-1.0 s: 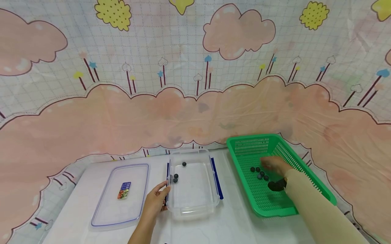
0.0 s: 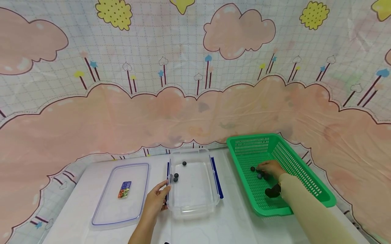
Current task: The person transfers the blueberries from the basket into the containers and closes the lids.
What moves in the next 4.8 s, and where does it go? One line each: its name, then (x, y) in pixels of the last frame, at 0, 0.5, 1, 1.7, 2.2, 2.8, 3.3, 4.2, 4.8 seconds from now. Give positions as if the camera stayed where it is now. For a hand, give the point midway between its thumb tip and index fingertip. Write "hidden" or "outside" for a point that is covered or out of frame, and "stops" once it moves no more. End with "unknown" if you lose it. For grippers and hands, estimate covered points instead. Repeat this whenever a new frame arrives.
dark blueberry: (258, 170) (258, 169) (262, 166) (262, 166) (262, 166) (262, 166) (262, 164) (255, 160) (244, 160)
right hand: (253, 167) (255, 167) (259, 164) (257, 164) (256, 165) (256, 165) (257, 163) (251, 157) (239, 158)

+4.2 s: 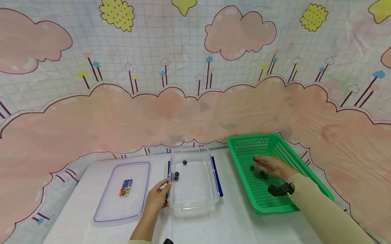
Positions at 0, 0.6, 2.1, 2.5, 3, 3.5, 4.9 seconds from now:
dark blueberry: (255, 159) (243, 160) (220, 159) (212, 162) (205, 163) (199, 161) (187, 168)
right hand: (251, 157) (239, 158) (216, 157) (209, 161) (201, 162) (195, 160) (183, 167)

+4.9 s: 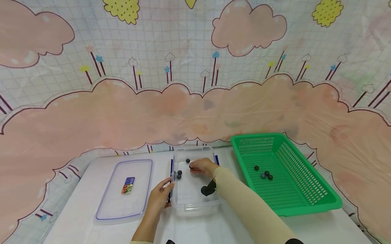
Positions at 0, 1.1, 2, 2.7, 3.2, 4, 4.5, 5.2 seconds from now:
dark blueberry: (191, 167) (181, 165) stops
dark blueberry: (257, 168) (257, 168) (257, 168) (257, 167) (257, 167) (248, 159) (247, 157) (243, 151)
right hand: (186, 166) (200, 143) (256, 158) (251, 166) (252, 165) (244, 156) (243, 154) (238, 148)

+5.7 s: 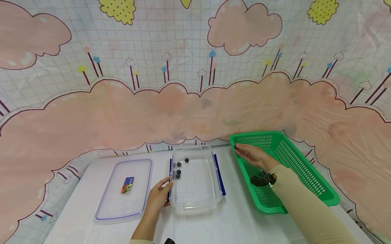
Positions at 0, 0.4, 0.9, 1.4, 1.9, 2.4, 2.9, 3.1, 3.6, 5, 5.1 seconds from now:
dark blueberry: (236, 147) (231, 147) (222, 149) (217, 151) (212, 153) (208, 155) (203, 153) (200, 155) (193, 160) (182, 161) (182, 161)
right hand: (233, 145) (227, 145) (219, 147) (213, 150) (208, 152) (205, 154) (199, 152) (196, 154) (189, 157) (189, 158) (193, 154)

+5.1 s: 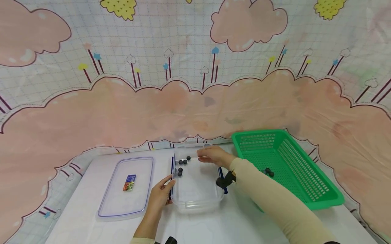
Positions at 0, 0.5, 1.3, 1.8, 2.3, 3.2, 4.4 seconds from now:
dark blueberry: (271, 174) (272, 174) (272, 175) (271, 175) (271, 175) (269, 168) (253, 164)
right hand: (195, 153) (253, 145) (269, 171) (269, 172) (268, 173) (263, 168) (247, 162)

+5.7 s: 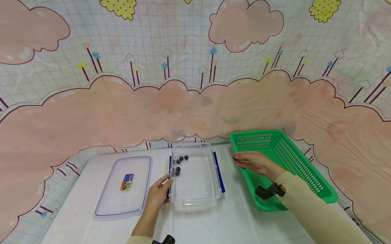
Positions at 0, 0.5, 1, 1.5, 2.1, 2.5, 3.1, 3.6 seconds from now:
dark blueberry: (236, 158) (228, 157) (221, 157) (214, 160) (207, 160) (203, 159) (196, 160) (191, 165)
right hand: (231, 156) (224, 155) (217, 156) (209, 159) (203, 158) (199, 158) (191, 159) (186, 164)

